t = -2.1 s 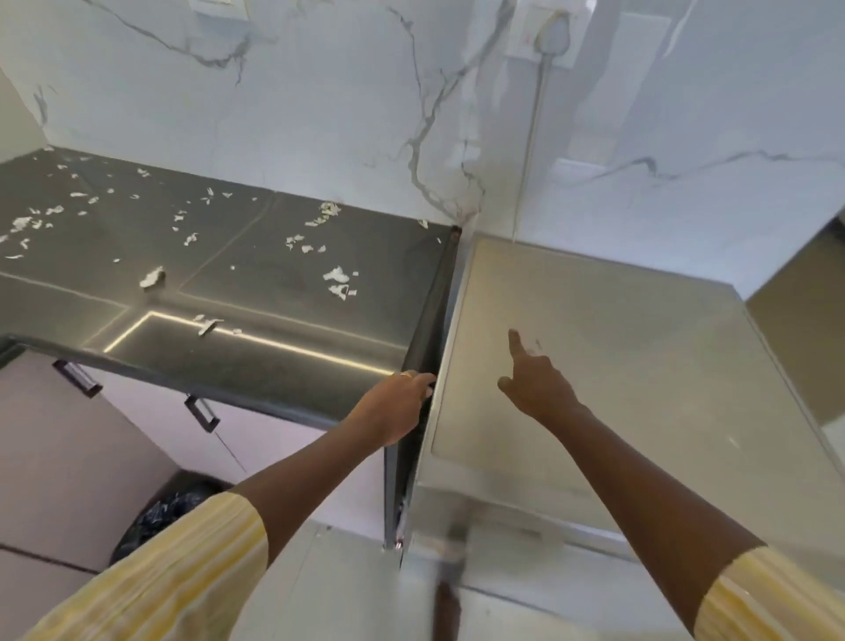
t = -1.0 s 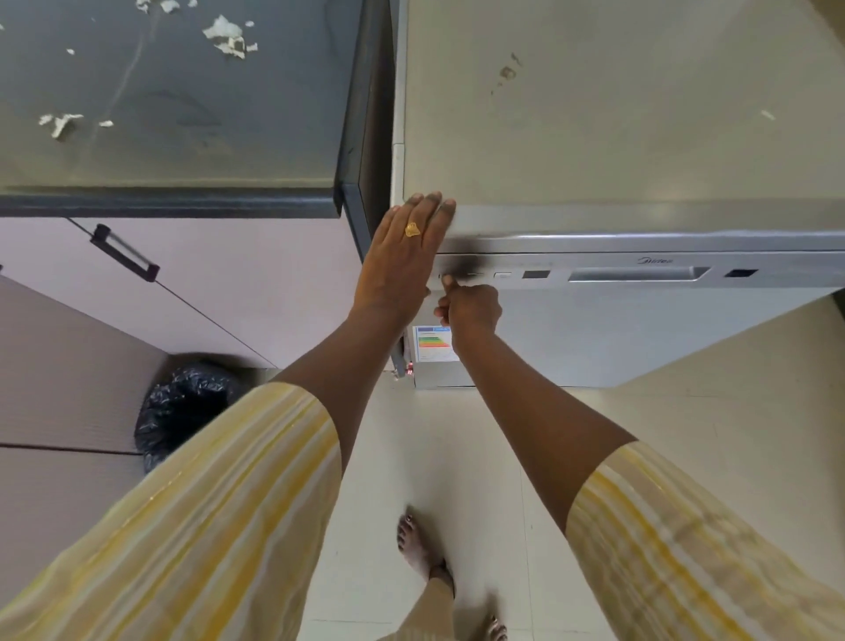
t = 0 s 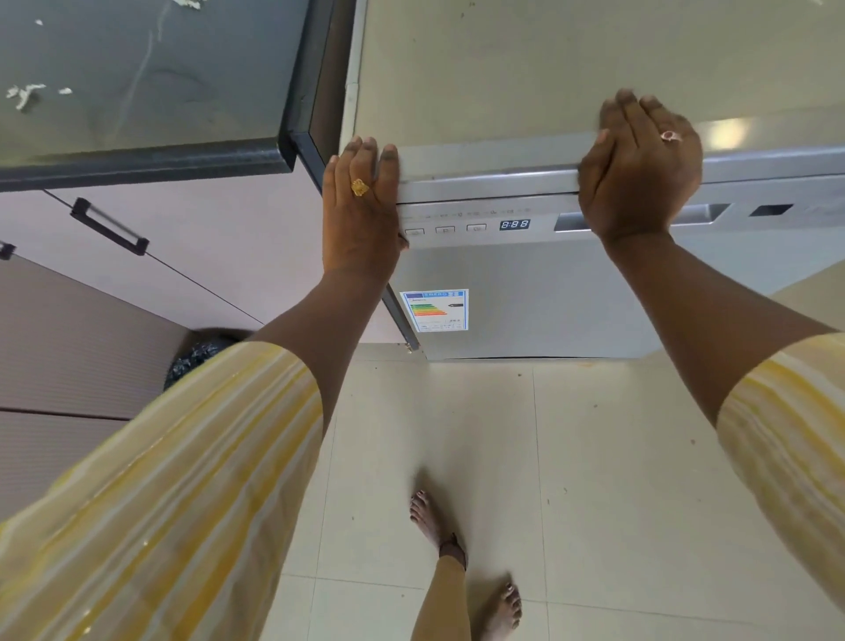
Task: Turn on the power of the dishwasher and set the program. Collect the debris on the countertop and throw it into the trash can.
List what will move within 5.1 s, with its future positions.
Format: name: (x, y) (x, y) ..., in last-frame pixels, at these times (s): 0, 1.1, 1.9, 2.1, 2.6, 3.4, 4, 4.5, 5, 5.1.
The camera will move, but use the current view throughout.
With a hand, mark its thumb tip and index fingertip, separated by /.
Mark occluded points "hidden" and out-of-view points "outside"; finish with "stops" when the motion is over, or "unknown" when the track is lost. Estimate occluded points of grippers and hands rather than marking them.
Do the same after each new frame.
left hand: (403, 245)/(386, 151) (397, 221)/(378, 149) (404, 218)/(377, 145) (400, 221)/(377, 149) (398, 250)/(383, 155) (407, 282)/(397, 178) (113, 106)/(144, 126) (32, 115)/(76, 116) outside outside
right hand: (609, 126)/(604, 101) (600, 130)/(592, 106) (602, 131)/(597, 104) (605, 130)/(599, 103) (607, 140)/(601, 115) (506, 101)/(542, 66) (254, 21)/(263, 20) (169, 2)/outside outside outside

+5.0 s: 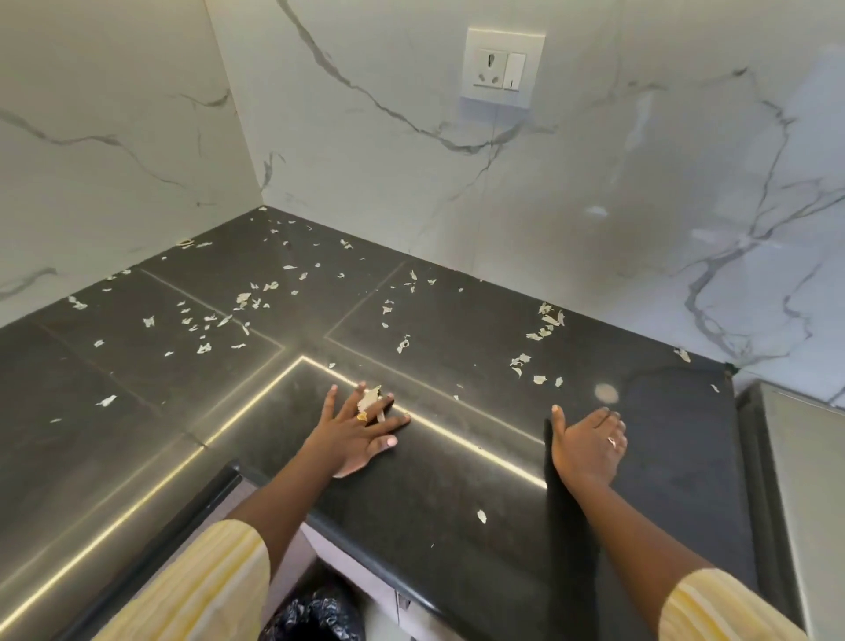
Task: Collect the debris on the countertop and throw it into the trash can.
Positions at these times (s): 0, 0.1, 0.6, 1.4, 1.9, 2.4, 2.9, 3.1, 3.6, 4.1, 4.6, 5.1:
white paper scraps: (531, 359) (530, 360) (513, 369) (513, 369) (513, 369) (513, 369) (513, 369) (511, 371) (504, 370) (504, 372) (504, 372) (495, 363)
left hand: (394, 439)/(412, 405) (388, 415)/(397, 381) (486, 381)/(480, 353) (490, 376)/(481, 349) (489, 375)/(480, 347) (482, 381)/(473, 365) (478, 382)/(471, 363) (477, 380)/(469, 368) (468, 363)/(453, 361) (447, 399)/(436, 369) (352, 424)/(324, 362) (382, 382)/(363, 340)
right hand: (558, 410)/(611, 413) (535, 389)/(588, 392) (644, 356)/(682, 355) (621, 362)/(635, 347) (612, 354)/(648, 351) (644, 337)/(688, 349) (581, 318)/(608, 320) (553, 302)/(556, 301) (500, 339)/(487, 333) (498, 441)/(546, 392) (449, 463)/(533, 455) (461, 370)/(529, 346)

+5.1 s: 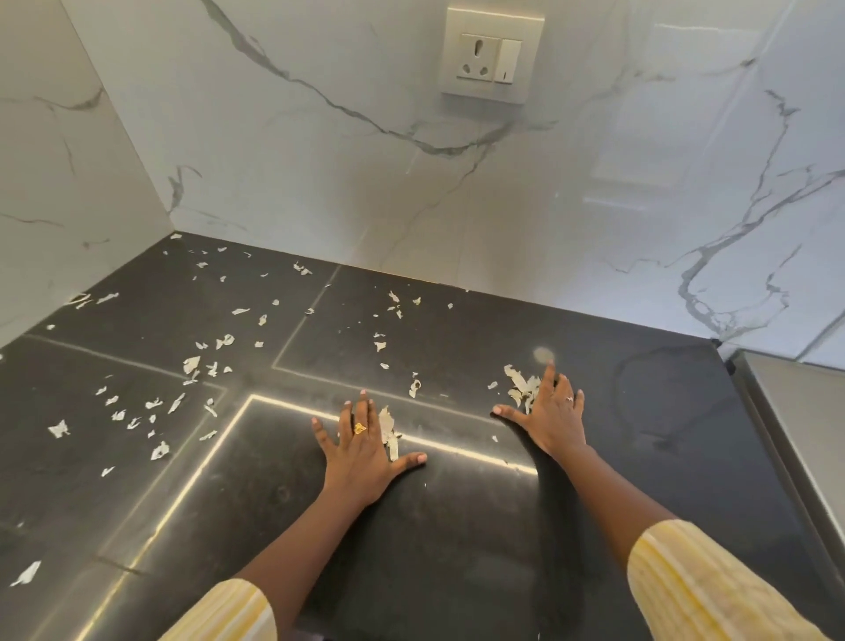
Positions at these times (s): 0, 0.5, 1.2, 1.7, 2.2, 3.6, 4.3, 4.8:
white paper scraps: (522, 389) (425, 388) (395, 367) (389, 376) (344, 382) (295, 402) (264, 429) (294, 433)
left hand: (426, 452)/(370, 393) (406, 379)/(366, 348) (362, 357)/(383, 358) (363, 362)/(381, 343) (322, 367)/(336, 347) (270, 392)/(285, 366) (236, 417)/(250, 391) (266, 421)/(282, 395)
right hand: (492, 406)/(552, 363) (417, 420)/(429, 354) (399, 357)/(396, 353) (412, 334)/(415, 324) (424, 311)/(443, 291) (429, 418)/(429, 357) (319, 446)/(325, 407) (366, 424)/(363, 432)

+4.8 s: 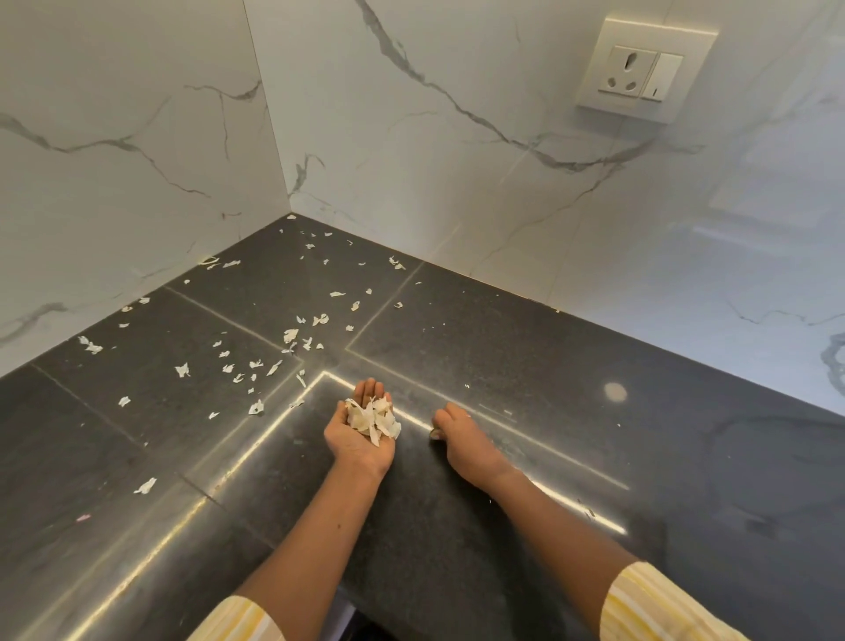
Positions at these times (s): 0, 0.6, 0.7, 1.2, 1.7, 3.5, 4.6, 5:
white paper scraps: (372, 419) (410, 480) (404, 498) outside outside hidden hidden hidden
left hand: (350, 402)/(369, 381) (374, 452)/(398, 436) (370, 463)/(396, 448) outside outside outside/(305, 613) (251, 313)/(231, 318) (29, 449)/(22, 434)
right hand: (439, 426)/(435, 433) (450, 440)/(436, 453) (445, 457)/(427, 470) outside outside outside (304, 382)/(334, 356) (198, 499)/(196, 479)

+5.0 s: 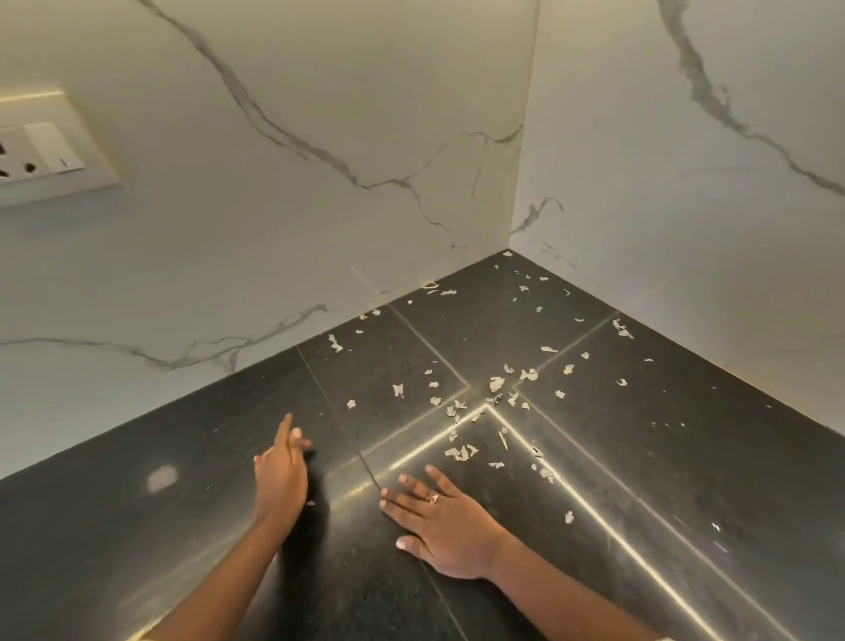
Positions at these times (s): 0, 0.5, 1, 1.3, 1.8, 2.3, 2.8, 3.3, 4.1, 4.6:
left hand: (293, 431)/(288, 413) (367, 476)/(343, 433) (374, 484)/(360, 432) (414, 467)/(389, 430) (357, 399)/(325, 377) (394, 349)/(361, 331) (401, 340)/(374, 323) (401, 315)/(380, 302) stops
right hand: (399, 534)/(394, 506) (505, 435)/(509, 391) (537, 512)/(602, 510) (491, 489)/(531, 439) (597, 387)/(626, 365) (596, 328)/(624, 320) (523, 343)/(513, 323) (505, 287)/(514, 266) (487, 278)/(487, 266) (528, 286)/(525, 274)

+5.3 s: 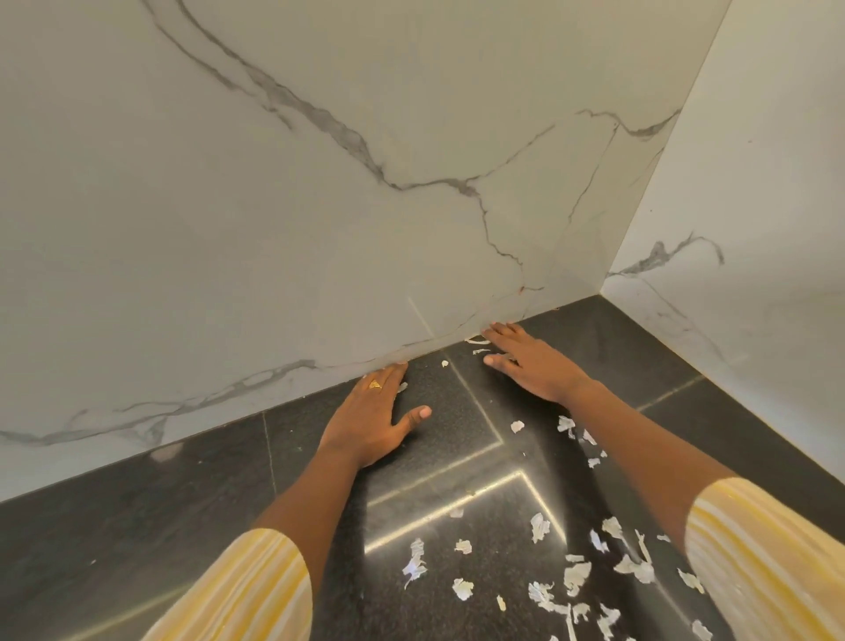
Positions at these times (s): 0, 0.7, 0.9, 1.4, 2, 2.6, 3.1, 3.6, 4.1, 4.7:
white paper scraps: (574, 568) (561, 552) (560, 554) (538, 545) (543, 556) (584, 575) (578, 608) (580, 613) (573, 617) (575, 627)
left hand: (429, 408)/(405, 358) (485, 527)/(481, 456) (468, 520)/(472, 446) (418, 408)/(388, 368) (473, 488)/(459, 433) (475, 522)/(480, 459) (473, 560)/(482, 485) (401, 539)/(390, 481) outside/(533, 521) (349, 460)/(322, 423)
right hand: (487, 357)/(481, 327) (533, 488)/(505, 450) (584, 515)/(566, 493) (454, 407)/(449, 363) (504, 460)/(489, 425) (617, 430)/(629, 402) (536, 531)/(510, 491) outside (614, 601)/(585, 523) (728, 617)/(716, 561)

